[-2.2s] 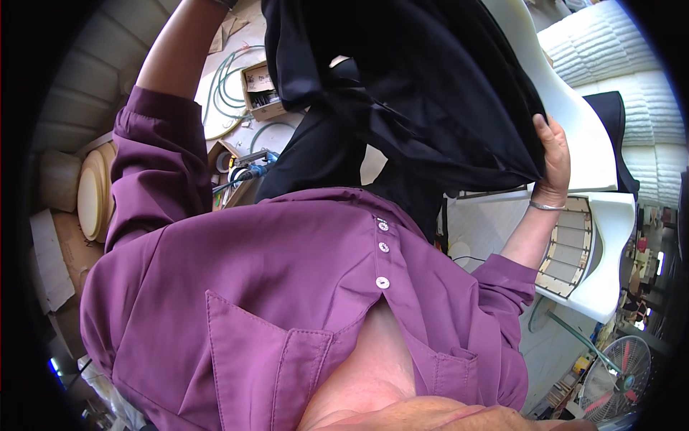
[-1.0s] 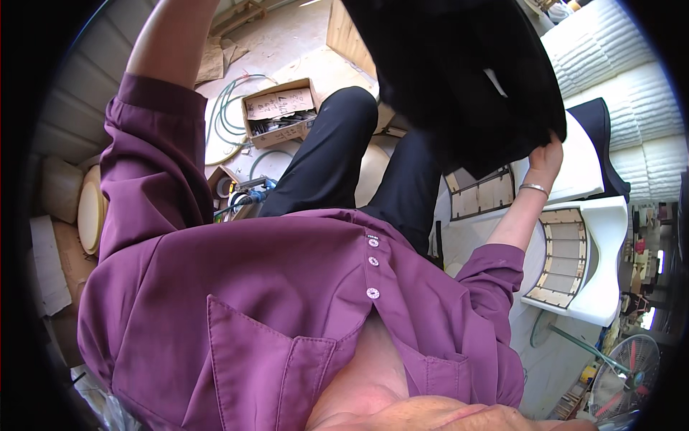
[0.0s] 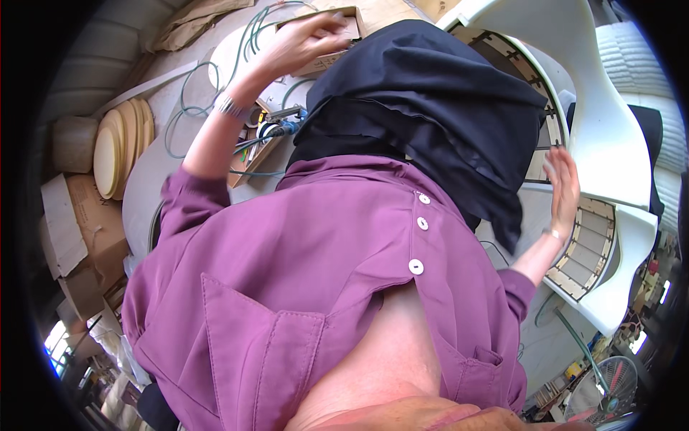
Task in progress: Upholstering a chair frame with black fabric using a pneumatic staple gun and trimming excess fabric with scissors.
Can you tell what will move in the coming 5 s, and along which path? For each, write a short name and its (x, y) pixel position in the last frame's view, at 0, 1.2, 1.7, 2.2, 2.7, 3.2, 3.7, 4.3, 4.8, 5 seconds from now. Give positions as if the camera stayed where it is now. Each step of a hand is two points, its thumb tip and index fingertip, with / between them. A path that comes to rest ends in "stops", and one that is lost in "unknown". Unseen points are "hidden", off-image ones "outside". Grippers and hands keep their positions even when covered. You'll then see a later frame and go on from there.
black fabric cover: (431, 108) (413, 87) (405, 70) (416, 88) (443, 132) (443, 134) (445, 138) (441, 138) (437, 134) (437, 129)
scissors with red and yellow handles: hidden hidden hidden hidden (479, 220) (479, 220) (479, 220) (479, 220) (466, 220) (460, 223)
black waist pouch with strap: hidden hidden hidden hidden (469, 248) (436, 240) (446, 246) (444, 250) (422, 247) (422, 247)
left hand: (345, 44)/(340, 26) (393, 15)/(388, 20) (374, 121)/(361, 111) (407, 156)/(399, 148) (395, 139)/(384, 140) (381, 132)/(371, 134) (380, 124)/(368, 126) stops
right hand: (562, 164)/(558, 148) (505, 107)/(499, 97) (426, 87)/(415, 72) (408, 124)/(403, 122) (522, 223)/(515, 219) (448, 220)/(448, 219) (466, 218)/(477, 221) (411, 250)/(411, 252) (446, 224)/(450, 227) (434, 228)/(438, 231)

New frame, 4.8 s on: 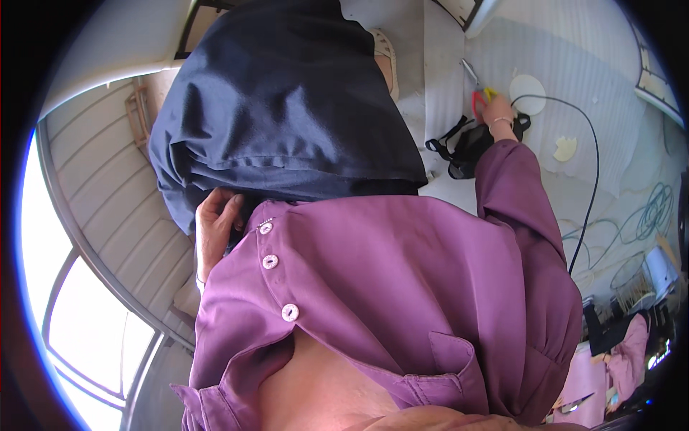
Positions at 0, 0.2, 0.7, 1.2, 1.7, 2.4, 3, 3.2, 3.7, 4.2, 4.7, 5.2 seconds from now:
black fabric cover: (285, 119) (281, 117) (249, 125) (204, 191) (196, 184) (193, 185) (196, 184) (196, 183) (193, 185) (187, 193) (192, 184) (192, 188)
scissors with red and yellow handles: (480, 93) (475, 102) (488, 112) (206, 51) (195, 256) (187, 236) (194, 223) (197, 220) (195, 235) (197, 249) (196, 262) (195, 267)
left hand: (238, 196)/(239, 201) (238, 196)/(238, 202) (239, 199)/(237, 201) (208, 227)/(203, 231) (212, 190)/(206, 197) (219, 194)/(212, 202) (221, 191)/(215, 201) (222, 190)/(216, 200) (219, 194)/(212, 201) (209, 202)/(207, 206) (223, 196)/(216, 201) (219, 201)/(216, 205)
right hand: (482, 103)/(491, 102) (473, 118)/(482, 115) (495, 109)/(490, 106) (294, 16)/outside (238, 209)/(255, 173) (213, 183)/(244, 164) (232, 166)/(253, 152) (236, 160)/(254, 150) (232, 190)/(259, 158) (236, 200)/(271, 182) (244, 207)/(261, 202) (237, 217)/(260, 201)

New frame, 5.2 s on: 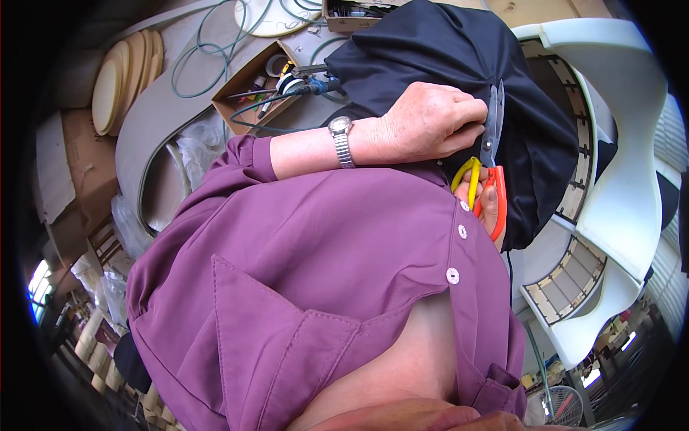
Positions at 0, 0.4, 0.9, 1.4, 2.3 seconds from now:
scissors with red and yellow handles: (487, 164) (483, 163) (483, 161) (508, 169) (536, 157)
left hand: (477, 132)/(468, 124) (474, 130)/(465, 122) (473, 130)/(470, 122) (456, 123)/(462, 114) (452, 123)/(465, 116)
right hand: (499, 182)/(475, 173) (485, 177)/(469, 173) (485, 175)/(472, 174) (517, 190)/(498, 178) (553, 175)/(537, 167)

